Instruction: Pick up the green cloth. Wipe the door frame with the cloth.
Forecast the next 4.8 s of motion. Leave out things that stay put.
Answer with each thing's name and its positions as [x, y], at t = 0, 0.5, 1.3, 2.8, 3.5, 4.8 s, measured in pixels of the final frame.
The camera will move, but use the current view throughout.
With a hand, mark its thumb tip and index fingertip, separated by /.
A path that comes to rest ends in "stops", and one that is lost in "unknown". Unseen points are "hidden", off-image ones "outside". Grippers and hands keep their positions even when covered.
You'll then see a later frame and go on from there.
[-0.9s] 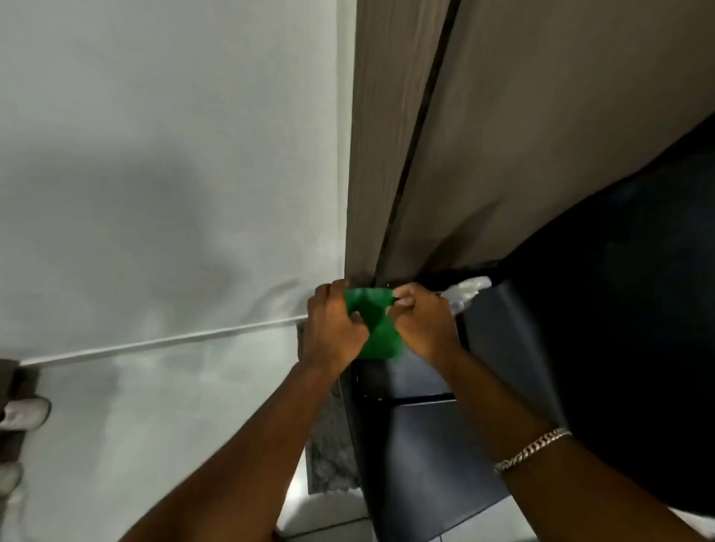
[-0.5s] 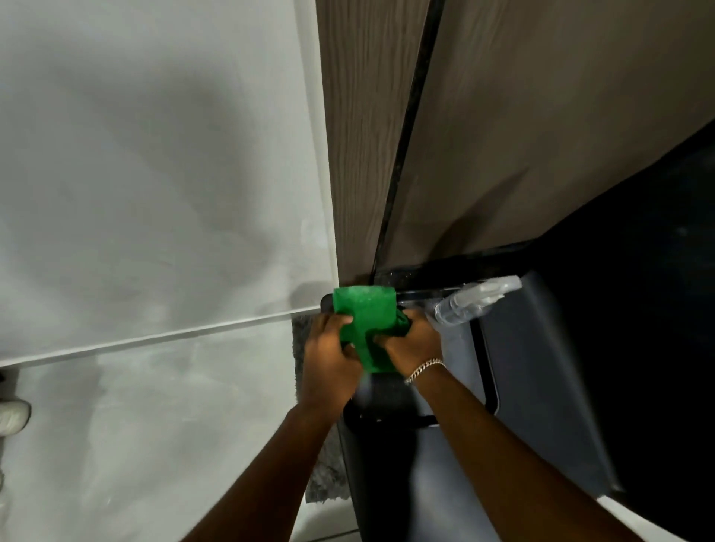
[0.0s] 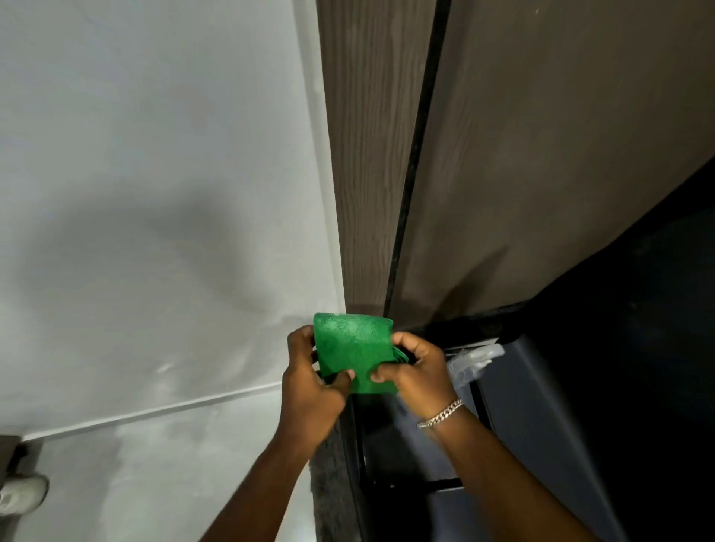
green cloth: [354, 351] [364, 167] [341, 129] outside outside outside
left hand: [350, 371]/[331, 328] [99, 3]/outside outside outside unknown
right hand: [375, 376]/[373, 346] [392, 185]/[426, 141] [307, 143]/[374, 83] [300, 8]/outside outside outside

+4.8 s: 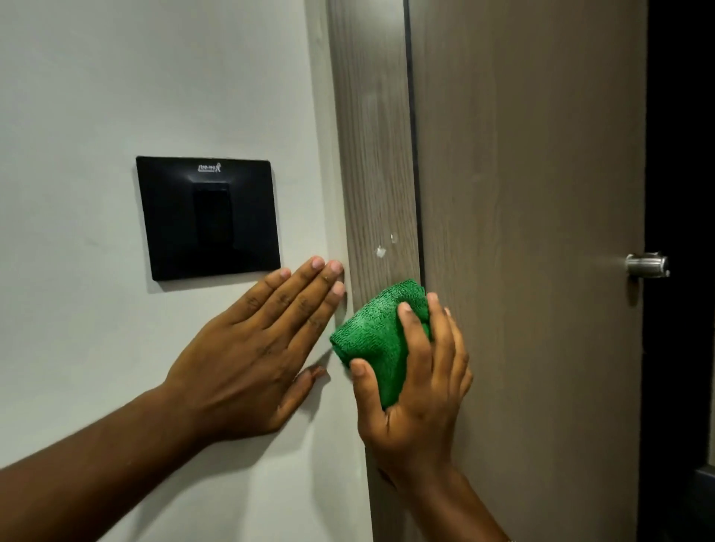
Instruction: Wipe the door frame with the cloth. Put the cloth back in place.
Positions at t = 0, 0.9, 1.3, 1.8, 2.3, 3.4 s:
green cloth: [381, 335] [365, 232] [355, 207] [369, 190] [402, 341] outside
left hand: [321, 357]/[330, 278] [294, 137]/[276, 24] [300, 141]/[282, 34] [377, 220]/[338, 126] [393, 364]/[378, 341] outside
right hand: [362, 343]/[409, 293] [327, 251]/[390, 207] [316, 235]/[373, 175] [336, 220]/[379, 164] [428, 392]/[415, 289] outside

